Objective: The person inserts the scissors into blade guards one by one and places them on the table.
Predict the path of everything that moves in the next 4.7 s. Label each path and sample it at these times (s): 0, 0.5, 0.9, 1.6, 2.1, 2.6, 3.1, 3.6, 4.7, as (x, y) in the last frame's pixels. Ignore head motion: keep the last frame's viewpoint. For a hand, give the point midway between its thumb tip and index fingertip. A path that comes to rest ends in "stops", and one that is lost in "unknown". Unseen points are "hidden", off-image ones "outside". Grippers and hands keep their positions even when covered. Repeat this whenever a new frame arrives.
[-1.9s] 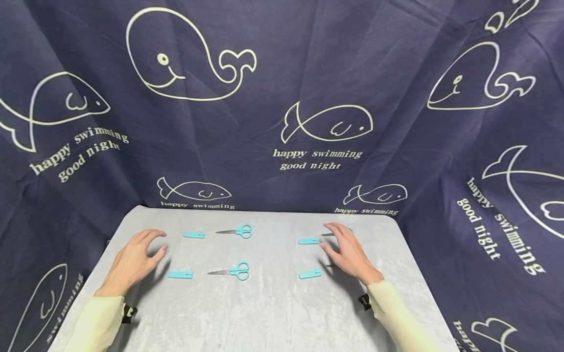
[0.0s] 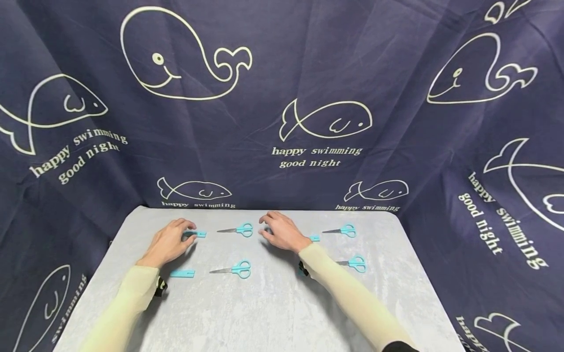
right hand: (264, 228) (255, 228) (251, 228) (245, 230) (248, 231) (249, 231) (248, 232) (245, 232) (250, 235)

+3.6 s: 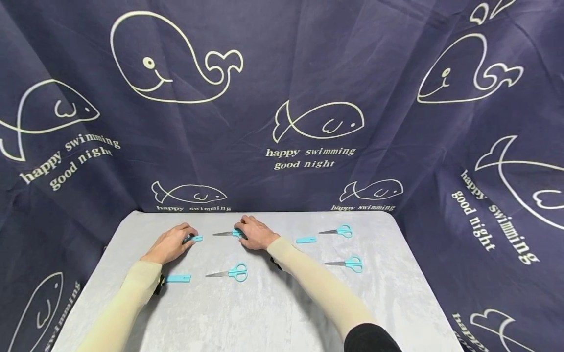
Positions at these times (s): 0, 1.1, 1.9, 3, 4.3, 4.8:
turquoise blade guard: (194, 238) (195, 239) (194, 240) (201, 246) (209, 252) (214, 257)
turquoise-handled scissors: (234, 233) (237, 235) (242, 238) (257, 242) (272, 248) (276, 250)
left hand: (200, 240) (201, 241) (199, 242) (205, 247) (215, 253) (221, 257)
right hand: (241, 235) (246, 238) (251, 242) (264, 245) (279, 250) (283, 252)

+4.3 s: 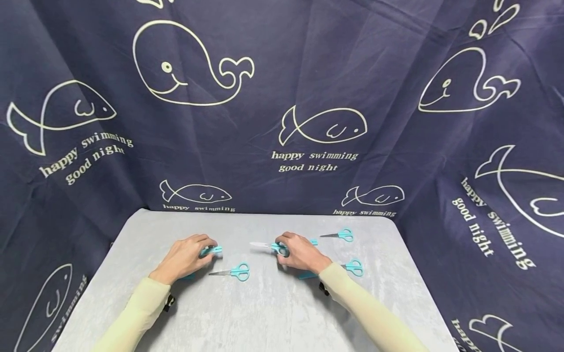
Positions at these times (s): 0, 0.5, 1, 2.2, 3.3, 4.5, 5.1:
turquoise blade guard: (213, 250) (219, 255) (225, 256) (236, 265) (241, 266) stops
turquoise-handled scissors: (275, 247) (279, 250) (282, 252) (283, 263) (280, 266) stops
left hand: (219, 251) (225, 256) (231, 258) (242, 267) (249, 268) stops
right hand: (281, 250) (285, 252) (291, 256) (291, 267) (288, 271) stops

